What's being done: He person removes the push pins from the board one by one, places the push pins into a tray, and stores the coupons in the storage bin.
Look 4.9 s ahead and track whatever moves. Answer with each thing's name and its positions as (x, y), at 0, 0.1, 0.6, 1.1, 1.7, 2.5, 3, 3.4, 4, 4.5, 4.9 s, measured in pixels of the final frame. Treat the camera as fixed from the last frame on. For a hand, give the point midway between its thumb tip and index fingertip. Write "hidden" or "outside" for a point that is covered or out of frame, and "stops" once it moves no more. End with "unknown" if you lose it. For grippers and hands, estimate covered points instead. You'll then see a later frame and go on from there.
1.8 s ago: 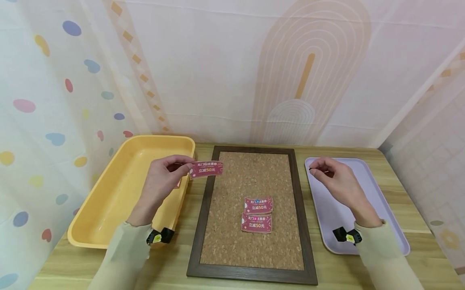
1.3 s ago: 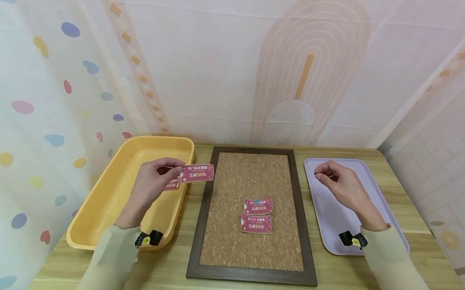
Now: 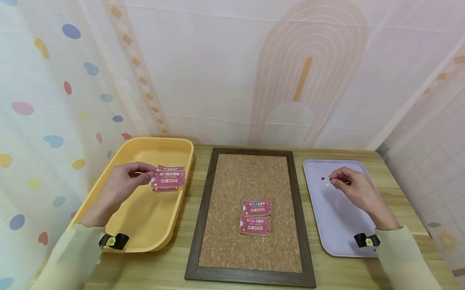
pink coupon: (169, 180) (166, 180) (160, 185) (157, 190) (160, 195) stops
black push pin: (330, 180) (331, 180) (332, 186) (332, 190) (331, 194) stops
left hand: (145, 172) (144, 172) (138, 178) (138, 183) (140, 189) (142, 188) (138, 177) (150, 168) (190, 177) (217, 186) (223, 192)
right hand: (319, 180) (320, 180) (321, 186) (322, 190) (319, 193) (318, 195) (322, 192) (314, 183) (298, 183) (284, 187) (274, 191)

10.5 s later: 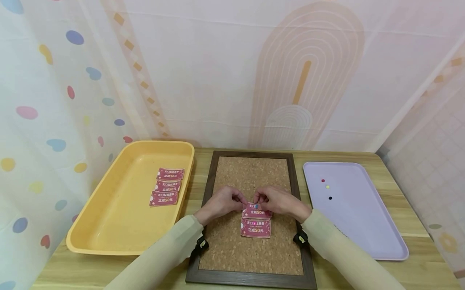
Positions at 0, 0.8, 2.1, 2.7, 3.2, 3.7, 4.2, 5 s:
pink coupon: (257, 211) (257, 211) (256, 204) (252, 198) (242, 198) (229, 194) (207, 190) (182, 188)
blue push pin: (257, 205) (257, 206) (267, 191) (275, 188) (286, 185) (300, 184) (310, 186) (327, 187)
left hand: (235, 206) (234, 206) (234, 197) (228, 191) (220, 189) (205, 186) (183, 185) (156, 183)
right hand: (246, 204) (247, 206) (257, 190) (264, 186) (276, 184) (289, 183) (300, 185) (315, 186)

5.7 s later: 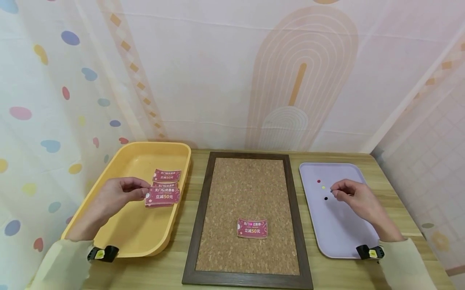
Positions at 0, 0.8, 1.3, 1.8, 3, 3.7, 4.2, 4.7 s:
pink coupon: (163, 196) (153, 200) (155, 202) (157, 203) stops
blue push pin: (331, 191) (335, 198) (332, 200) stops
left hand: (141, 189) (134, 193) (137, 196) (136, 198) (136, 179) (160, 181) (180, 190) (200, 200)
right hand: (320, 191) (323, 197) (322, 199) (320, 201) (318, 195) (300, 195) (288, 197) (277, 202)

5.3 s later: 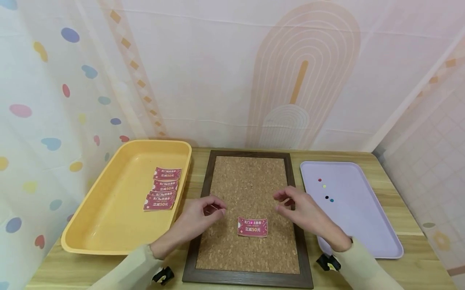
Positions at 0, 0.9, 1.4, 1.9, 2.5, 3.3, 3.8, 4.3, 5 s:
left hand: (216, 209) (226, 215) (228, 216) stops
right hand: (264, 201) (247, 213) (243, 216) (243, 218) stops

